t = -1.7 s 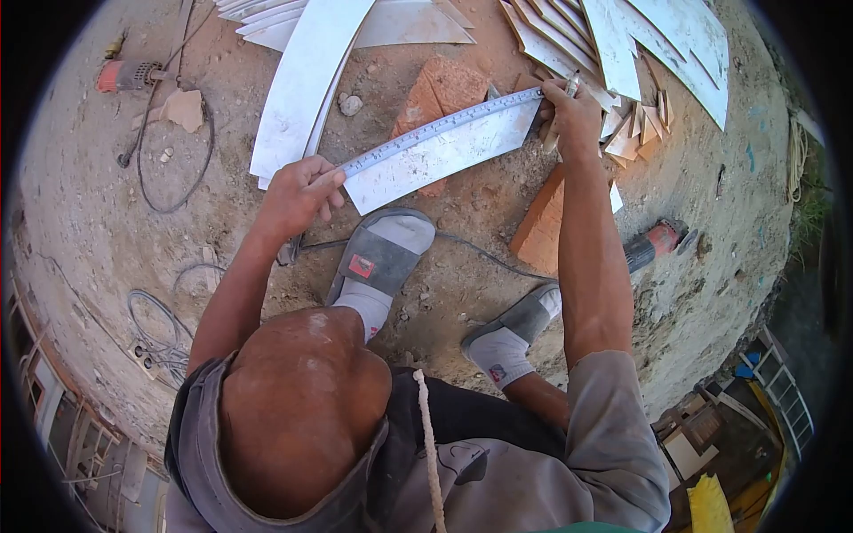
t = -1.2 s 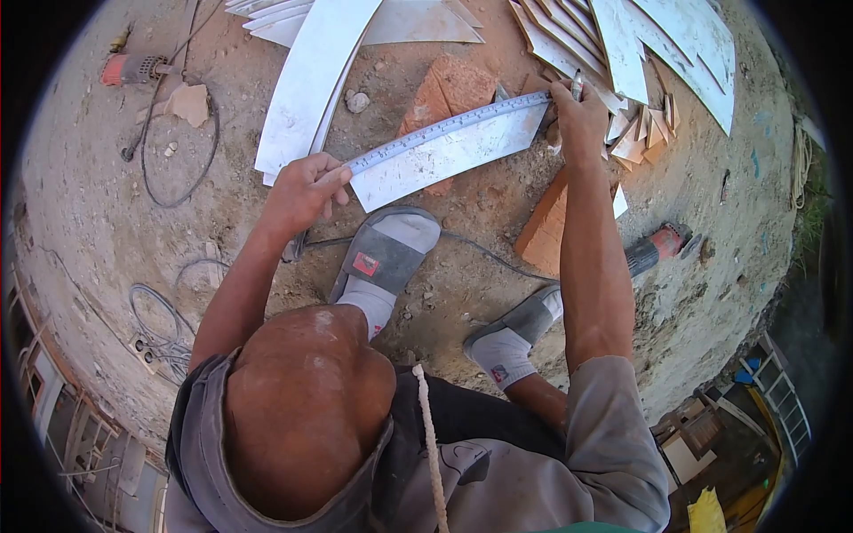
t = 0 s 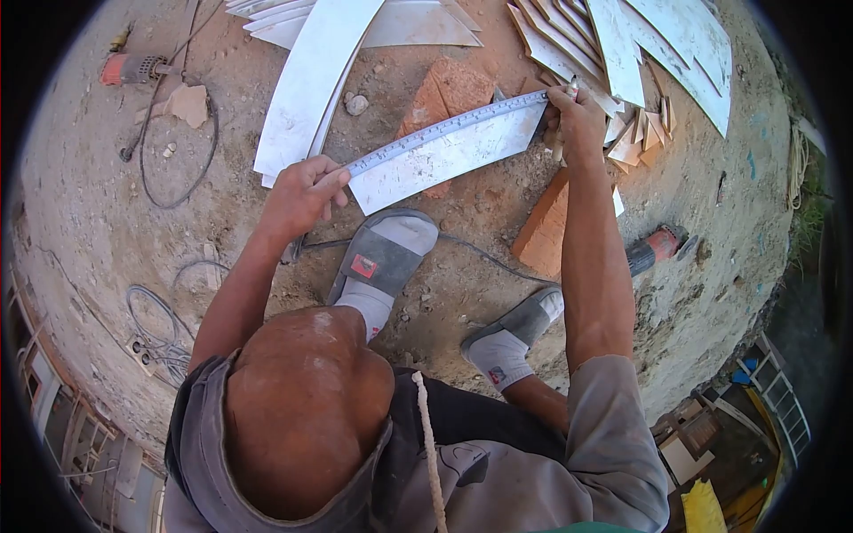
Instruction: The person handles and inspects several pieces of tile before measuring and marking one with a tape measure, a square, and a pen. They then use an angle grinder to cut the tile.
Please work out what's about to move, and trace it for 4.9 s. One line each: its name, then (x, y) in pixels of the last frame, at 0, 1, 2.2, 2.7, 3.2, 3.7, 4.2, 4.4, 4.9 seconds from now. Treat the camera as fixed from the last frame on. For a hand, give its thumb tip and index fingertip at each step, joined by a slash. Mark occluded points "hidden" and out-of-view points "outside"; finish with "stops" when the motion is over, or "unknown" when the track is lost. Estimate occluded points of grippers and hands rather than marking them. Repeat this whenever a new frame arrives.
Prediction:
tape measure: (420, 136) (421, 137) (403, 146) stops
white marker pen: (572, 91) (580, 104) (456, 115) stops
right hand: (551, 91)/(551, 95) (618, 94)/(615, 74) (414, 133)/(416, 130) stops

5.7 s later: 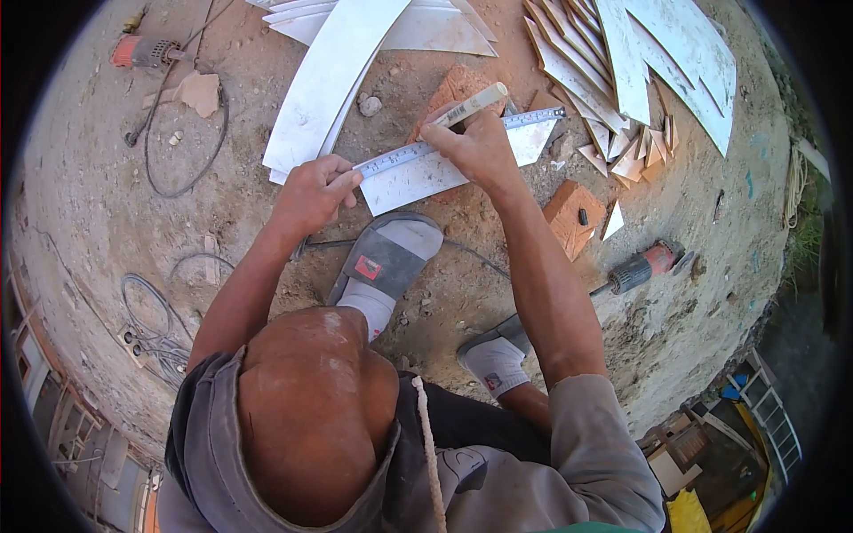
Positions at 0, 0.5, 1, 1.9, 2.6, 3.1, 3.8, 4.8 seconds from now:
tape measure: (420, 149) (419, 150) (418, 150) (423, 147) (318, 86) (310, 85) (310, 85) (307, 56)
white marker pen: (469, 107) (464, 101) (468, 104) (489, 100) (488, 130) (469, 127) (470, 127) (503, 188)
right hand: (428, 129)/(430, 132) (425, 130)/(437, 135) (426, 128)/(435, 135) (446, 112)/(444, 116) (444, 137)/(444, 131) (431, 139)/(432, 135) (431, 140)/(433, 134) (465, 186)/(455, 180)

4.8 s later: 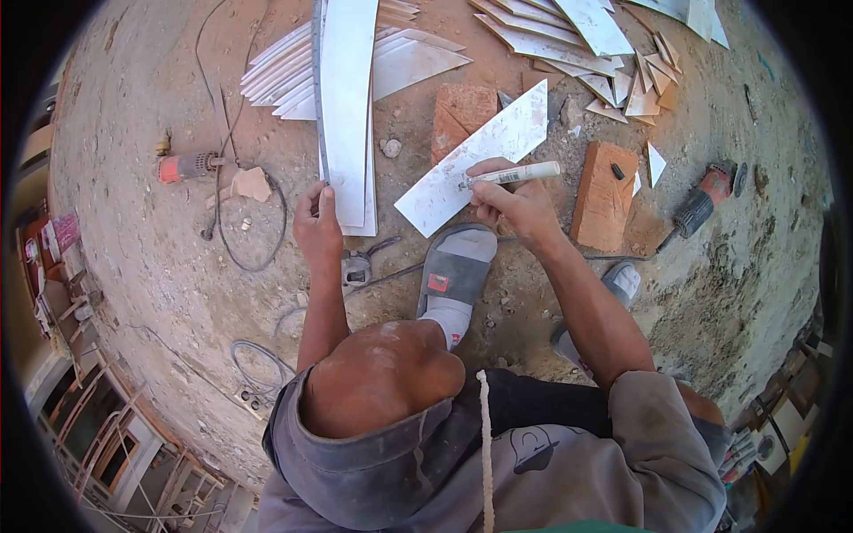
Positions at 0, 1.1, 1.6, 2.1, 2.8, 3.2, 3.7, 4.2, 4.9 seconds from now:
tape measure: (320, 131) (306, 143) stops
white marker pen: (512, 175) (618, 160) (519, 160) (567, 154) (626, 164) (625, 168) (629, 178) (652, 172) (504, 210)
metal try square: (224, 131) (224, 131) (224, 131) (224, 131) (224, 131) (217, 151) (175, 277) (195, 153) (507, 104)
left hand: (330, 189)/(326, 187) (379, 221)/(332, 195) (476, 180)/(456, 153) (426, 176)/(411, 159) (241, 190)/(234, 181) (245, 207)/(236, 191) (170, 325)/(185, 287) (191, 236)/(214, 203) (497, 210)/(509, 161)
right hand: (477, 186)/(471, 184) (613, 177)/(627, 162) (520, 185)/(523, 174) (565, 174)/(569, 172) (624, 184)/(630, 180) (625, 186)/(631, 181) (628, 196)/(630, 188) (650, 189)/(651, 177) (492, 219)/(502, 190)

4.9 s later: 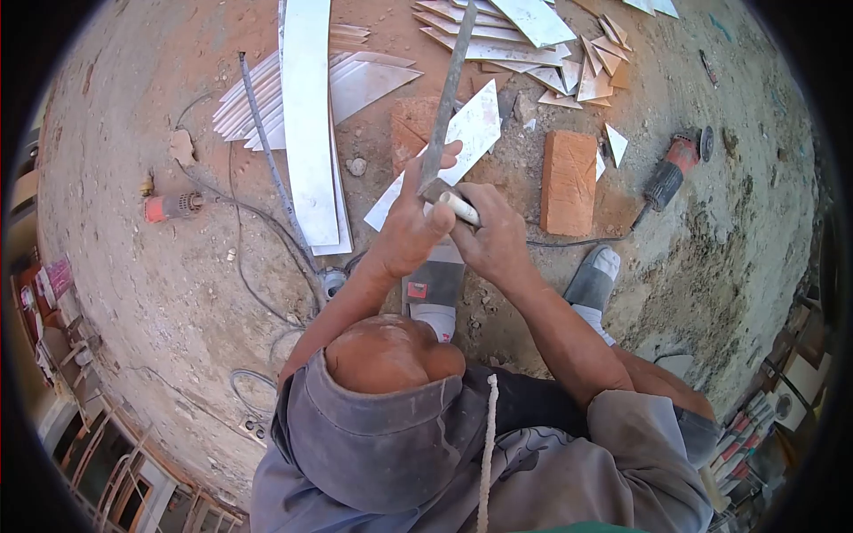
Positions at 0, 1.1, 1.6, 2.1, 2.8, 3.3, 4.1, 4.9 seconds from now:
white tile with angled end: (457, 144) (529, 148) (581, 160) stops
white marker pen: (461, 208) (653, 197) (608, 265) (635, 244) (696, 237) (578, 235) (576, 251) (584, 239)
metal try square: (445, 107) (631, 95) (600, 170) (622, 158) (606, 193) (567, 215) (572, 226) (576, 231)
left hand: (440, 203)/(455, 159) (502, 214)/(504, 208) (555, 201)/(537, 212) (563, 173)/(545, 171) (562, 153)/(548, 165) (538, 179)/(529, 185) (548, 190)/(537, 193) (550, 190)/(539, 194)
right hand: (451, 217)/(457, 189) (636, 193)/(629, 171) (605, 255)/(592, 237) (618, 246)/(602, 222) (689, 240)/(696, 223) (573, 246)/(577, 240) (571, 258)/(574, 258) (577, 243)/(581, 239)

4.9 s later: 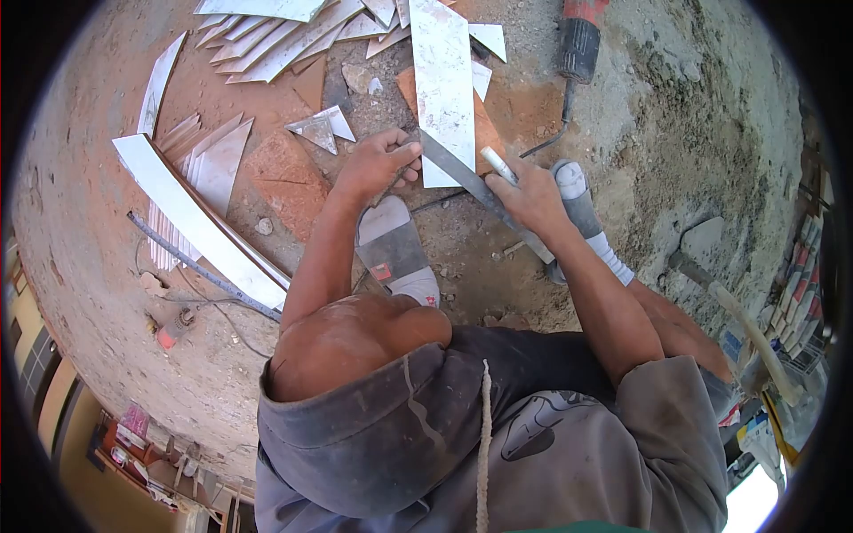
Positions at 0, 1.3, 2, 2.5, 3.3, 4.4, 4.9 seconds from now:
white marker pen: (501, 168) (487, 142) (492, 138) (491, 135) (494, 136) (467, 134) (483, 147)
right hand: (491, 180)/(500, 168) (479, 155)/(488, 146) (482, 149)/(487, 144) (483, 144)/(490, 150) (478, 137)/(477, 129) (451, 139)/(450, 125) (469, 152)/(467, 139)

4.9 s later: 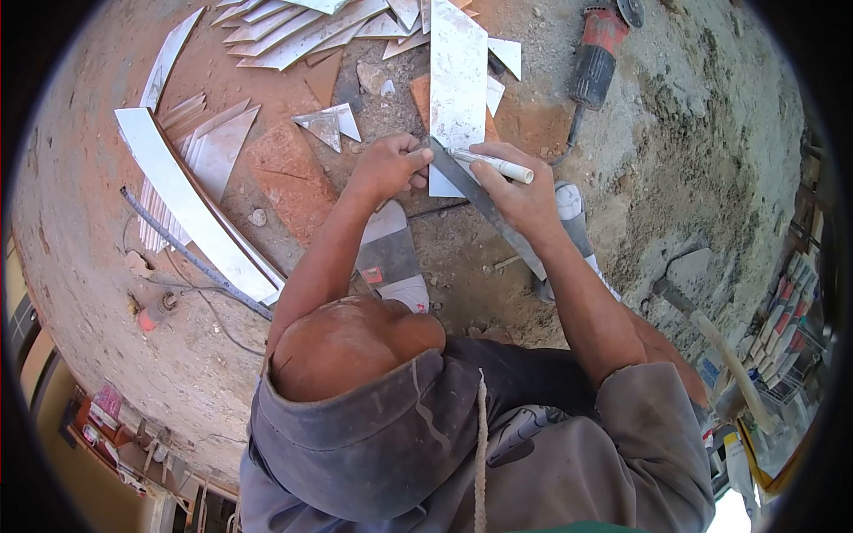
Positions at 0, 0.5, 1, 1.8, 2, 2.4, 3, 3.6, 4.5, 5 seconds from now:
white marker pen: (492, 164) (523, 197) (492, 158) (552, 192) (576, 172) (544, 166) (501, 62) (497, 129) (445, 122) (455, 147)
black marker cap: hidden hidden hidden hidden hidden hidden hidden (459, 102) (370, 132) (390, 157)
metal try square: (475, 193) (477, 196) (475, 195) (478, 195) (399, 191) (318, 135) (313, 169) (276, 159) stops
left hand: (429, 153)/(423, 163) (429, 154)/(424, 162) (430, 152)/(424, 163) (425, 156)/(422, 162) (333, 151)/(337, 165) (234, 125)/(247, 144) (244, 138)/(233, 137) (342, 119)/(350, 104) (348, 133)/(363, 124) (381, 157)/(391, 153)
right hand: (478, 167)/(476, 154) (509, 200)/(504, 188) (477, 161)/(476, 151) (539, 192)/(535, 183) (564, 167)/(557, 159) (527, 160)/(520, 151) (501, 69)/(503, 64) (460, 116)/(466, 127) (466, 95)/(439, 112) (463, 132)/(447, 138)

